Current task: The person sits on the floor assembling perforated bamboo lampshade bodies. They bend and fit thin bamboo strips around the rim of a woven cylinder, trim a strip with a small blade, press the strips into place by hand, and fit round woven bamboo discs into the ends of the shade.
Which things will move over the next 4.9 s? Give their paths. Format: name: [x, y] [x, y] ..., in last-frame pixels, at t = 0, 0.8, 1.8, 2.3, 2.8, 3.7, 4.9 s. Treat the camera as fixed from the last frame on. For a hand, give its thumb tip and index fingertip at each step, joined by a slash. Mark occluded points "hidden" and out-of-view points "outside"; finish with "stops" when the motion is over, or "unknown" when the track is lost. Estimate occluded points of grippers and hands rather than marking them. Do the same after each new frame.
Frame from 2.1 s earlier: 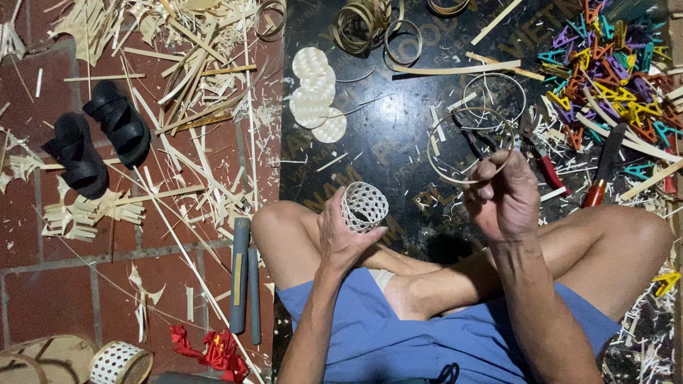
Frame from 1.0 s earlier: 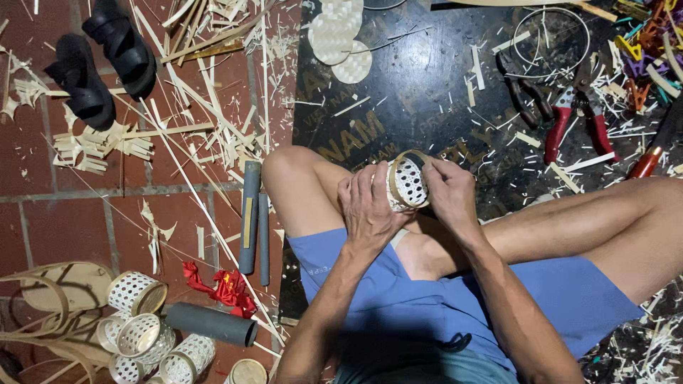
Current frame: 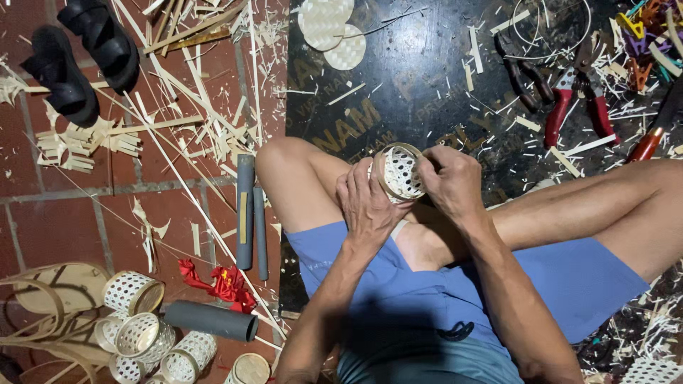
white perforated woven bamboo cylinder: [396, 174] [399, 171] [383, 191] [392, 186] [412, 158] [421, 117] [429, 123]
thin bamboo rim ring: [402, 172] [403, 168] [383, 197] [392, 192] [425, 136] hidden hidden
thin bamboo rim ring: hidden hidden hidden hidden hidden outside [430, 100]
left hand: [418, 194]/[380, 154] [419, 191]/[376, 151] [361, 179]/[361, 163] [363, 174]/[369, 158] [384, 163]/[395, 126] [402, 122]/[384, 108] [401, 110]/[408, 98]
right hand: [423, 156]/[424, 155] [423, 157]/[424, 151] [404, 178]/[399, 161] [406, 168]/[399, 154] [421, 140]/[416, 150] outside [461, 105]/[458, 74]

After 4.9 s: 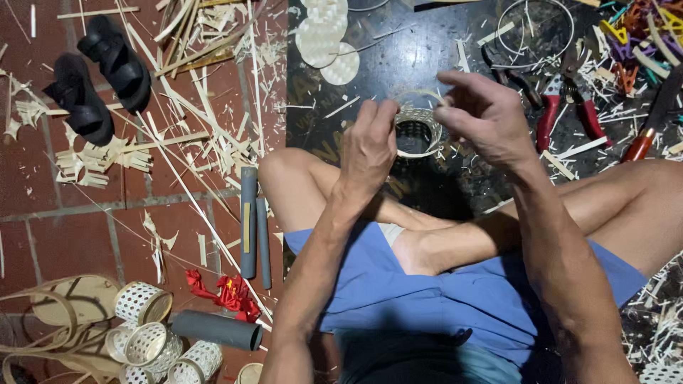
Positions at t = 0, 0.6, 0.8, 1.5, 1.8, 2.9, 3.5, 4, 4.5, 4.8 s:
thin bamboo rim ring: [418, 110] [412, 128] [413, 133] [413, 132] [411, 132] [411, 133] [414, 133] [416, 136] stops
left hand: [389, 120]/[395, 108] [393, 130]/[385, 113] [389, 129]/[384, 114] [396, 113]/[401, 99] [391, 107]/[410, 102] [394, 105]/[413, 104] [400, 111]/[411, 99] [396, 111]/[415, 101] [397, 106]/[417, 102] [398, 106]/[414, 102]
right hand: [445, 113]/[442, 85] [435, 117]/[435, 112] [434, 117]/[436, 112] [430, 113]/[428, 109] [430, 112]/[429, 108] [429, 113]/[427, 107] [427, 113]/[427, 107] [430, 113]/[429, 106] [429, 112]/[428, 105] [432, 110]/[420, 106]

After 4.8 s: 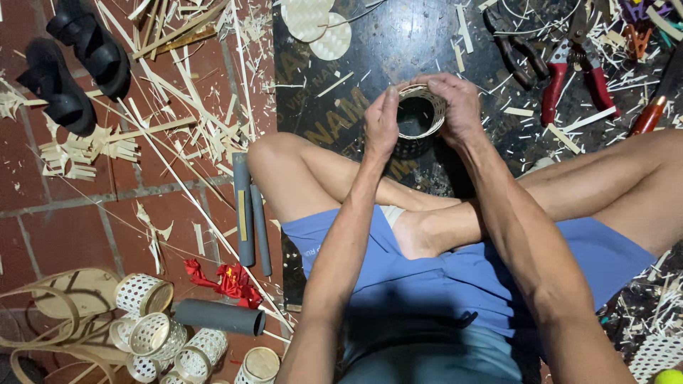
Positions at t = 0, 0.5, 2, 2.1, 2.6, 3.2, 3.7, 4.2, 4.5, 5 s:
white perforated woven bamboo cylinder: [418, 112] [416, 111] [417, 113] [416, 112] [417, 113] [415, 115] [416, 121] [422, 120] [426, 126] [432, 129]
thin bamboo rim ring: [418, 112] [415, 111] [417, 113] [416, 112] [417, 113] [415, 114] [417, 119] [423, 117] [426, 124] [432, 128]
left hand: [393, 81]/[410, 76] [390, 120]/[386, 109] [398, 99]/[397, 98] [397, 102]/[396, 98] [396, 102]/[397, 97] [400, 90]/[401, 92] [404, 105]/[402, 98] [423, 104]/[417, 90] [414, 104]/[418, 100] [416, 120]/[417, 109]
right hand: [430, 84]/[417, 80] [443, 107]/[443, 104] [428, 91]/[424, 78] [434, 97]/[427, 78] [440, 105]/[433, 79] [419, 87]/[421, 87] [435, 109]/[444, 90] [442, 109]/[447, 95] [438, 107]/[438, 100] [439, 116]/[443, 91]

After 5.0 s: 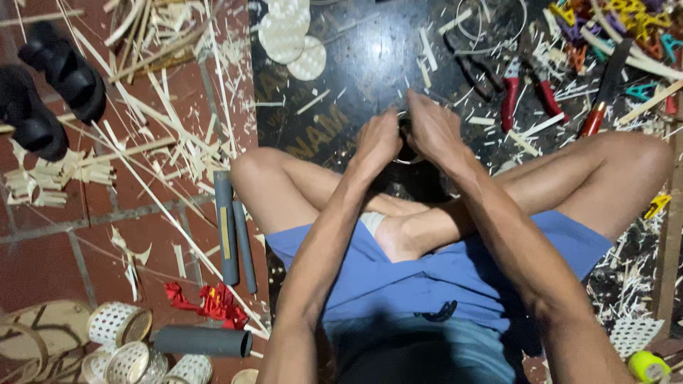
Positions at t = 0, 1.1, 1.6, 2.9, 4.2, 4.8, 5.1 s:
white perforated woven bamboo cylinder: [407, 139] [407, 136] [406, 136] [391, 124] [398, 123] [404, 127] [405, 144]
thin bamboo rim ring: [407, 138] [407, 135] [407, 135] [391, 124] [398, 122] [404, 126] [406, 141]
left hand: [391, 131]/[391, 121] [401, 112]/[400, 117] [390, 125]/[388, 123] [373, 128]/[371, 123] [391, 119]/[393, 101] [400, 128]/[395, 110] [400, 119]/[399, 118]
right hand: [412, 126]/[413, 104] [423, 129]/[430, 123] [416, 116]/[418, 114] [412, 116]/[412, 116] [410, 106]/[421, 113] [424, 114]/[427, 109] [419, 122]/[420, 111]

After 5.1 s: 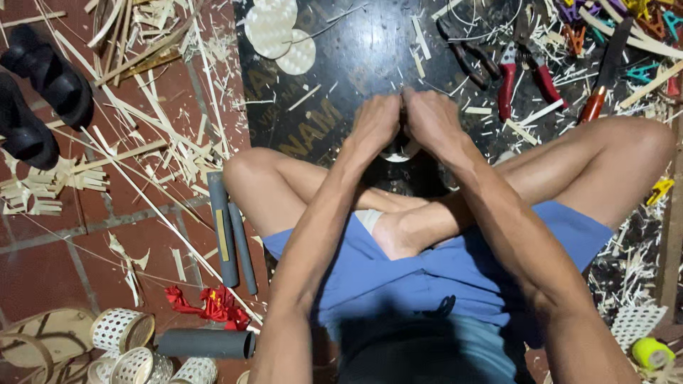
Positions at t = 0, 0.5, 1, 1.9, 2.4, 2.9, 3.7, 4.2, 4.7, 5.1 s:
white perforated woven bamboo cylinder: [400, 137] [407, 127] [401, 130] [402, 139] [410, 130] [404, 136] [400, 144] [399, 145] [403, 155] [404, 159]
thin bamboo rim ring: [400, 133] [407, 124] [401, 128] [402, 138] [410, 127] [403, 134] [399, 143] [399, 144] [401, 152] [402, 156]
left hand: [394, 111]/[393, 110] [399, 116]/[390, 95] [389, 108]/[389, 112] [383, 123]/[384, 120] [404, 124]/[396, 106] [400, 126]/[389, 96] [379, 135]/[376, 131] [381, 133]/[381, 126] [383, 142]/[383, 140] [380, 161]/[367, 138]
right hand: [413, 113]/[414, 102] [425, 111]/[433, 88] [412, 110]/[415, 106] [413, 118]/[423, 89] [426, 109]/[427, 107] [415, 122]/[428, 114] [415, 127]/[415, 120] [402, 127]/[414, 115] [412, 134]/[411, 130] [428, 147]/[429, 137]

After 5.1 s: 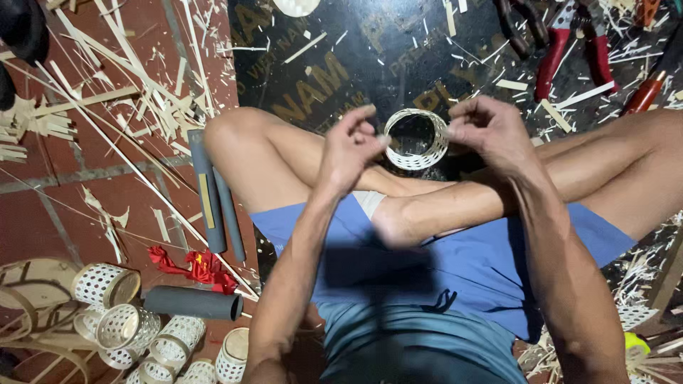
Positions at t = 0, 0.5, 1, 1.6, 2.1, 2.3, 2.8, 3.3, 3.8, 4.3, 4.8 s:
white perforated woven bamboo cylinder: [416, 140] [417, 145] [418, 141] [422, 141] [423, 117] [423, 123] [416, 110] [411, 110] [416, 106] [415, 104] [411, 104]
thin bamboo rim ring: hidden hidden hidden hidden [429, 86] [433, 90] [419, 75] hidden hidden hidden hidden
thin bamboo rim ring: [414, 135] [416, 141] [416, 137] [420, 136] [413, 148] [411, 154] [415, 137] [409, 109] [416, 104] [416, 102] [411, 101]
left hand: [388, 139]/[376, 108] [394, 152]/[392, 131] [394, 137]/[392, 120] [398, 155]/[391, 125] [386, 154]/[382, 133] [386, 148]/[381, 133] [384, 148]/[378, 132] [393, 120]/[373, 94] [402, 71]/[402, 75] [409, 70]/[406, 76] [403, 78]/[411, 69]
right hand: [448, 129]/[450, 116] [435, 156]/[436, 126] [438, 128]/[437, 117] [447, 150]/[449, 121] [446, 160]/[450, 142] [443, 167]/[448, 153] [446, 145]/[458, 130] [437, 106]/[443, 87] [442, 98]/[441, 74] [434, 77]/[436, 73] [426, 82]/[428, 80]

